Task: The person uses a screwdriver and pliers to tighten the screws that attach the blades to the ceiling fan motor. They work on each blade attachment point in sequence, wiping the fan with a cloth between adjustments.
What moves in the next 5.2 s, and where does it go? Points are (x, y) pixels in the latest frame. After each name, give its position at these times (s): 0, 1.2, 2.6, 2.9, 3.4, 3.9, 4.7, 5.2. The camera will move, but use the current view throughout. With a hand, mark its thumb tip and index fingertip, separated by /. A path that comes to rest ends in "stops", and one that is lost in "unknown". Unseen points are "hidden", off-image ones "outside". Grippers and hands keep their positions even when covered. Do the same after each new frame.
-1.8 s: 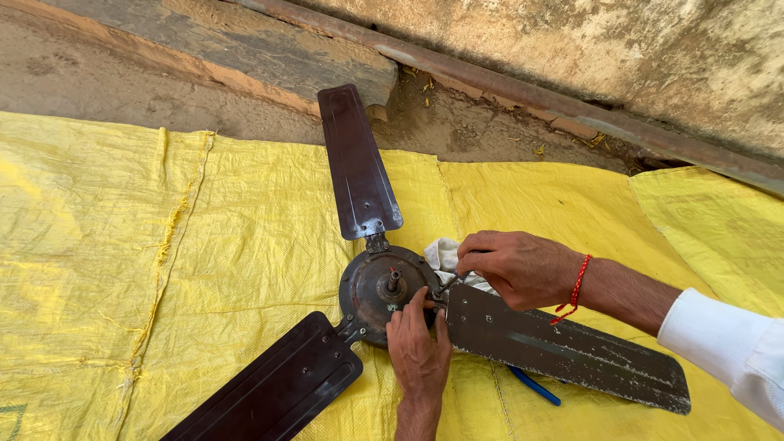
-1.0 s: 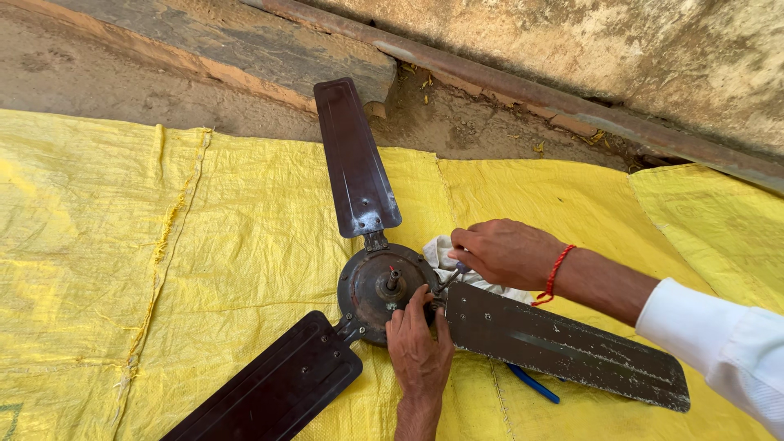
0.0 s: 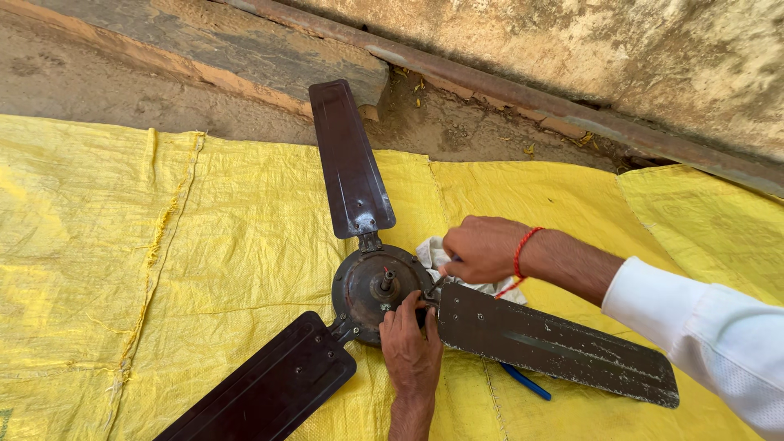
dark-handled screwdriver: (447, 273) (461, 276) (449, 292) (445, 295) (443, 299) (440, 297) (444, 298) (440, 304)
right hand: (444, 272)/(475, 266) (458, 288)/(471, 274) (470, 297)/(447, 295) (468, 291)/(449, 293) (469, 294)/(452, 294) (456, 286)/(455, 286) (462, 293)/(452, 287) (445, 318)/(474, 303)

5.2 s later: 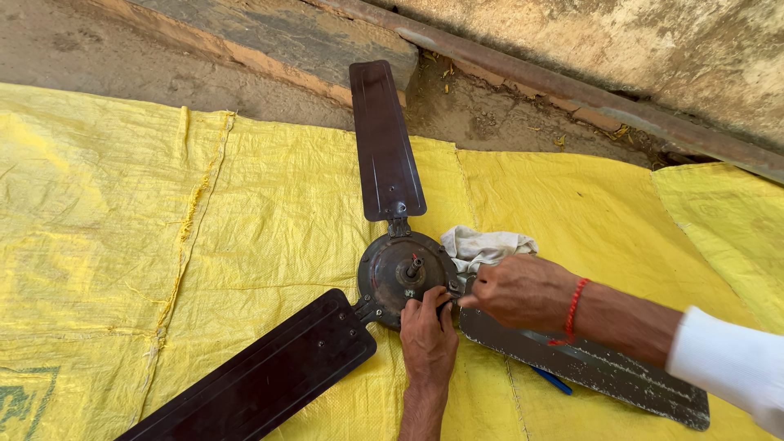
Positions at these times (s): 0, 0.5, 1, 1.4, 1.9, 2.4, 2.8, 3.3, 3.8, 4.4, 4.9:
dark-handled screwdriver: (466, 295) (459, 294) (474, 275) (481, 270) (489, 278) (480, 282) (481, 279) (476, 283) (495, 265) (476, 264) (484, 258)
left hand: (448, 307)/(442, 291) (451, 305)/(441, 287) (449, 300)/(446, 285) (452, 300)/(448, 281) (449, 293)/(450, 284) (450, 331)/(404, 246) (454, 321)/(402, 250) (458, 318)/(404, 252) (457, 315)/(402, 252) (462, 311)/(403, 248) (462, 309)/(404, 250)
right hand: (470, 309)/(500, 295) (472, 301)/(475, 293) (500, 281)/(481, 273) (495, 275)/(484, 266) (504, 283)/(485, 272) (488, 289)/(486, 278) (490, 287)/(493, 280) (479, 299)/(503, 292) (507, 274)/(498, 261) (483, 276)/(484, 266) (490, 268)/(484, 262)

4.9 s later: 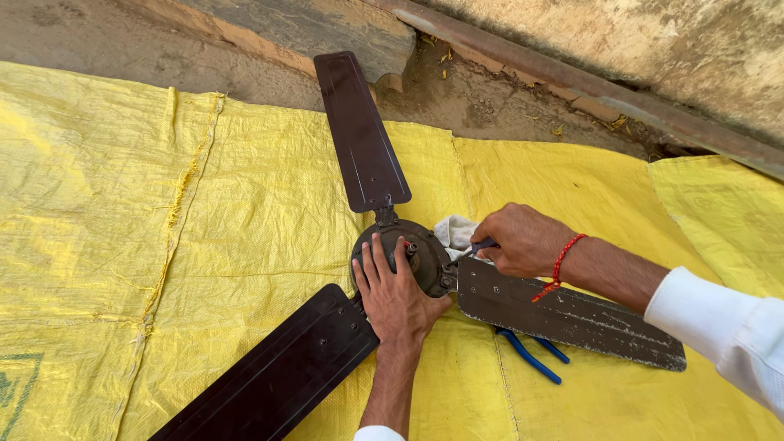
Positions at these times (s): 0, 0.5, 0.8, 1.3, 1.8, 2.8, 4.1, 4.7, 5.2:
dark-handled screwdriver: (479, 246) (473, 240) (468, 248) (465, 252) (474, 244) (503, 257) stops
blue-handled pliers: (519, 341) (519, 341) (519, 341) (519, 341) (519, 341) (510, 336) (485, 265) (456, 261) (464, 273)
left hand: (456, 297)/(398, 237) (454, 301)/(396, 239) (453, 301)/(395, 241) (451, 302)/(397, 239) (454, 301)/(395, 242) (454, 299)/(394, 238) (426, 275)/(397, 248) (424, 281)/(398, 244) (425, 282)/(398, 245)
right hand: (485, 256)/(479, 250) (478, 249)/(474, 242) (475, 260)/(489, 246) (466, 264)/(495, 255) (471, 257)/(488, 250) (533, 365)/(531, 348) (521, 279)/(499, 267) (491, 272)/(501, 270) (498, 293)/(496, 284)

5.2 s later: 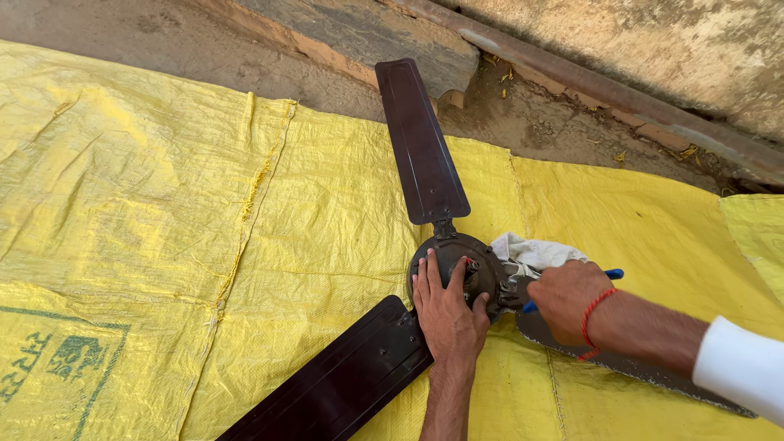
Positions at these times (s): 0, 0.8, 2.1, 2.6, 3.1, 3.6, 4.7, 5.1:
blue-handled pliers: (543, 294) (537, 308) (562, 293) (550, 317) (561, 289) (551, 316) (548, 306) (550, 293)
left hand: (485, 299)/(461, 259) (500, 287)/(457, 259) (512, 288)/(445, 225) (513, 283)/(447, 224) (515, 286)/(446, 224) (512, 279)/(445, 222) stops
right hand: (564, 318)/(561, 309) (560, 350)/(536, 284) (571, 320)/(523, 279) (549, 376)/(528, 286) (575, 309)/(519, 277) (557, 371)/(528, 280) (572, 353)/(517, 276) (569, 338)/(517, 271)

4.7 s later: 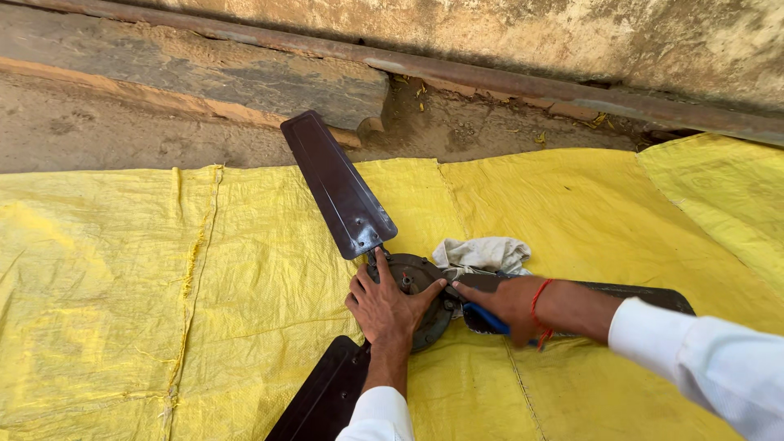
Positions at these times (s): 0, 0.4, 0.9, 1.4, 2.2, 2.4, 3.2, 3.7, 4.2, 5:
blue-handled pliers: (478, 309) (482, 297) (477, 311) (489, 295) (488, 299) (485, 301) (486, 298) (472, 321) (492, 318) (489, 308)
left hand: (447, 290)/(378, 253) (447, 289)/(382, 252) (414, 273)/(380, 250) stops
right hand: (520, 345)/(457, 283) (518, 330)/(457, 278) (499, 353)/(455, 278) (533, 315)/(463, 284) (527, 321)/(460, 284) (522, 334)/(461, 281) (524, 330)/(457, 277) (493, 369)/(463, 285) (538, 350)/(471, 301) (539, 321)/(467, 306)

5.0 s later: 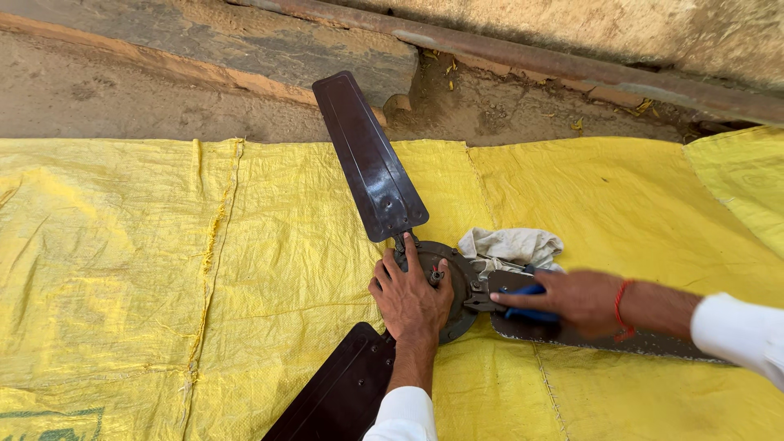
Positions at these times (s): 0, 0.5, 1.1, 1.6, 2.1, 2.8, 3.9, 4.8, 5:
blue-handled pliers: (517, 304) (505, 283) (515, 330) (510, 283) (492, 276) (517, 297) (499, 275) stops
left hand: (444, 264)/(406, 237) (443, 262)/(404, 236) (445, 262)/(405, 237) (453, 266)/(404, 237) (484, 314)/(416, 242) (484, 304)/(415, 239) stops
right hand: (569, 321)/(493, 300) (555, 270)/(486, 286) (568, 380)/(499, 311) (555, 264)/(491, 286) (515, 247)/(478, 242) (556, 313)/(547, 298) (524, 260)/(515, 246) (543, 281)/(528, 262) (530, 273)/(519, 260)

